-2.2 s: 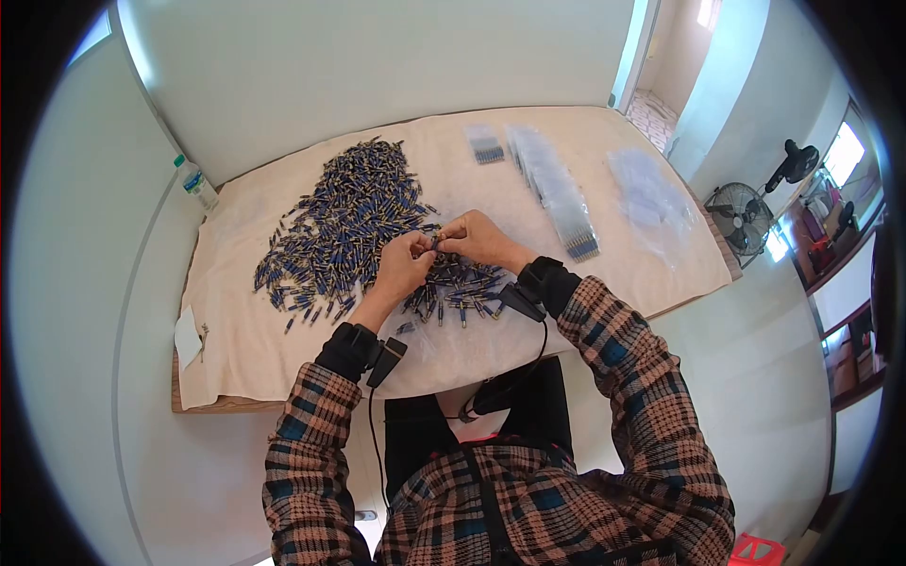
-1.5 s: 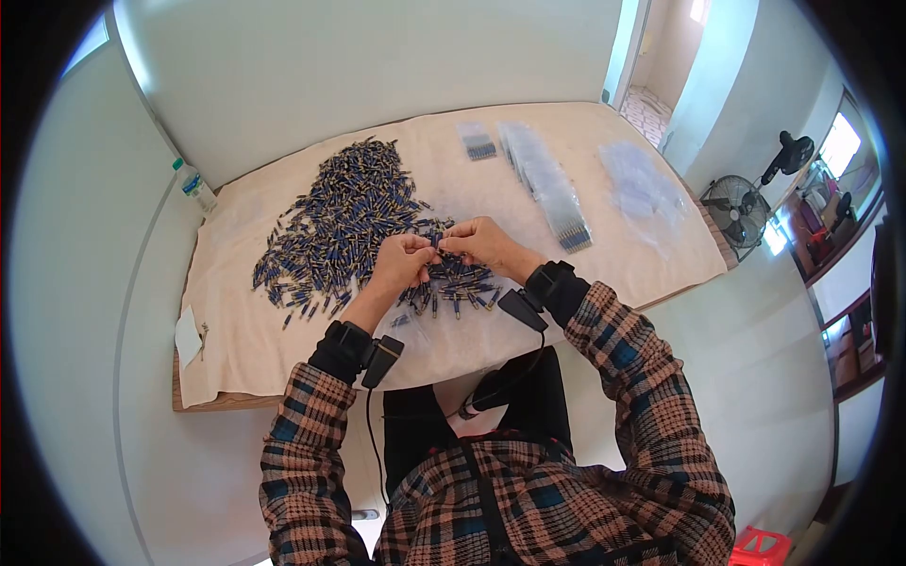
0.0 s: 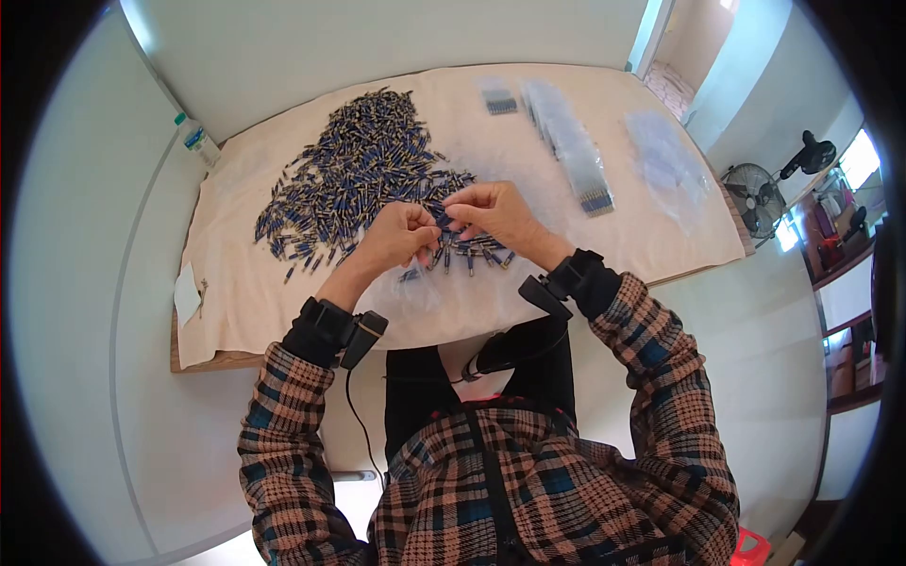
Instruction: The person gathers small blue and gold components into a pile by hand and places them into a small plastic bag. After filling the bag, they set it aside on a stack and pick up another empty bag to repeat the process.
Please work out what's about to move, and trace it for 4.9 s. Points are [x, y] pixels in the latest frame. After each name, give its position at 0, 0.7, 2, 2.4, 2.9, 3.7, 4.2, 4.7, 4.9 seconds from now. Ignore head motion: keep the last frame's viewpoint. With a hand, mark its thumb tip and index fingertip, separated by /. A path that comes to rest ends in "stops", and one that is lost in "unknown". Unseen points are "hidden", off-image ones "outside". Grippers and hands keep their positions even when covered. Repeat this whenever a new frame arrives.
few blue and gold components: [440, 216] [446, 272] hidden hidden hidden hidden hidden hidden hidden
few blue and gold components: hidden hidden hidden hidden [466, 213] [417, 221] [445, 208] [436, 217] [434, 226]
left hand: [437, 231]/[433, 234] [414, 273]/[429, 270] [389, 278]/[394, 270] [397, 284]/[399, 274] [400, 257]/[395, 245] [416, 234]/[416, 217] [437, 210]/[441, 202] [426, 213]/[424, 222] [420, 225]/[421, 232]
right hand: [451, 210]/[445, 205] [455, 263]/[453, 264] [432, 283]/[429, 276] [427, 280]/[431, 275] [463, 222]/[469, 213] [420, 222]/[430, 218] [449, 209]/[453, 221] [450, 211]/[447, 215] [447, 219]/[444, 223]

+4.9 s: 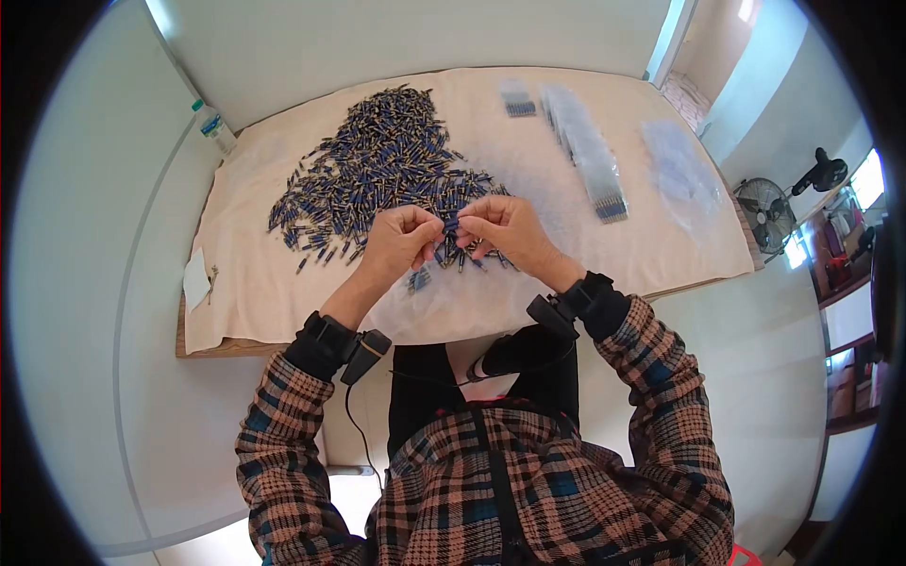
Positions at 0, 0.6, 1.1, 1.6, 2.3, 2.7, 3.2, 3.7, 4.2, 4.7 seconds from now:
few blue and gold components: [452, 224] [451, 273] [434, 284] hidden hidden hidden hidden hidden hidden hidden
handful of blue and gold components: hidden hidden hidden hidden [454, 236] [440, 223] [475, 214] [475, 218] hidden hidden
left hand: [437, 222]/[438, 229] [425, 272]/[434, 270] [424, 275]/[432, 273] [403, 283]/[407, 272] [412, 270]/[408, 259] [430, 237]/[422, 225] [465, 228]/[471, 207] [458, 223]/[457, 214] [470, 220]/[470, 216] [481, 203]/[486, 210]
right hand: [465, 218]/[462, 222] [460, 266]/[461, 271] [446, 289]/[442, 282] [443, 290]/[444, 282] [476, 252]/[484, 239] [445, 248]/[449, 220] [481, 228]/[478, 213] [485, 200]/[478, 190] [484, 195]/[479, 196] [472, 186]/[462, 193]

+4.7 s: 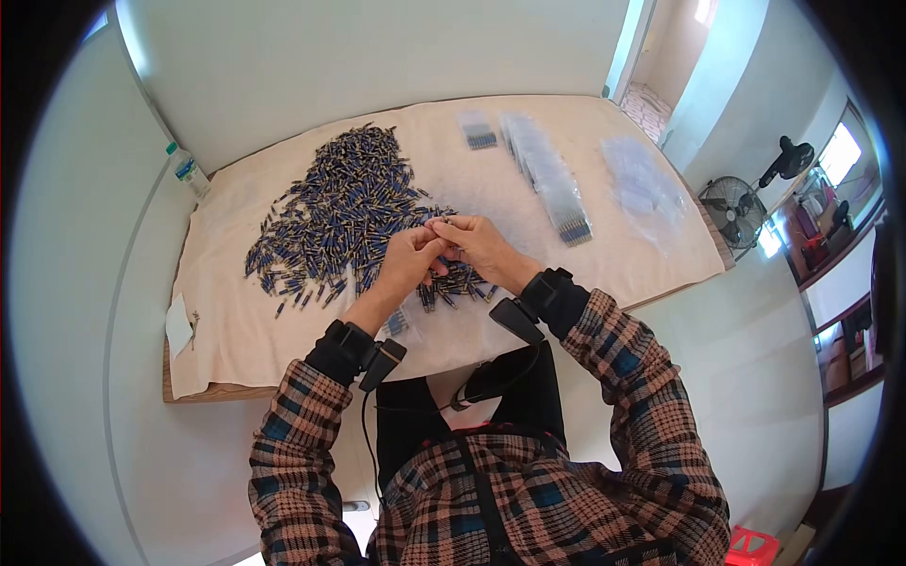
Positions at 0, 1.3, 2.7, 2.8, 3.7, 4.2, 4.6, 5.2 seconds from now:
few blue and gold components: [437, 235] [424, 257] [421, 273] [425, 278] [418, 323] [409, 328] hidden hidden
left hand: [446, 240]/[452, 246] [428, 266]/[429, 277] [422, 291]/[420, 304] [418, 295]/[419, 307] [400, 314]/[403, 310] [401, 315]/[402, 311] [381, 323]/[386, 314] [386, 336]/[383, 329]
right hand: [436, 225]/[427, 232] [433, 254]/[426, 251] [432, 273]/[430, 271] [433, 275]/[432, 275] [427, 317]/[426, 319] [421, 327]/[419, 322] stops

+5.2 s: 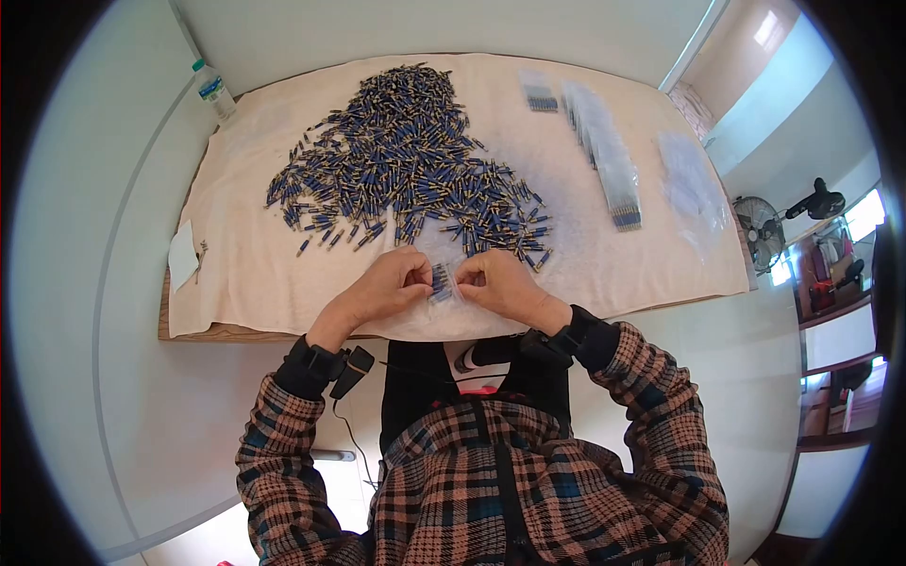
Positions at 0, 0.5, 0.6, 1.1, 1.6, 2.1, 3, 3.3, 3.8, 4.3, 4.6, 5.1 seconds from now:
handful of blue and gold components: hidden hidden hidden [489, 222] [479, 166] [495, 199] hidden hidden hidden hidden hidden hidden
few blue and gold components: hidden hidden hidden hidden hidden hidden [491, 198] [499, 201] [492, 222] [481, 282] [470, 291] hidden
left hand: [427, 293]/[425, 284] [434, 296]/[422, 282] [435, 295]/[423, 282] [450, 257]/[441, 241] [471, 199]/[461, 168] [484, 219]/[487, 187] [480, 202]/[483, 192] [489, 201]/[492, 193] [483, 215]/[482, 220] [437, 276]/[453, 270] [442, 274]/[450, 271] [448, 274]/[450, 268]
right hand: [461, 289]/[458, 283] [458, 289]/[462, 282] [458, 287]/[464, 281] [511, 240]/[518, 211] [485, 174]/[486, 143] [499, 210]/[495, 187] [503, 203]/[496, 205] [514, 199]/[506, 210] [505, 218]/[500, 222] [491, 278]/[492, 282] [479, 286]/[481, 288] [466, 296]/[468, 293]

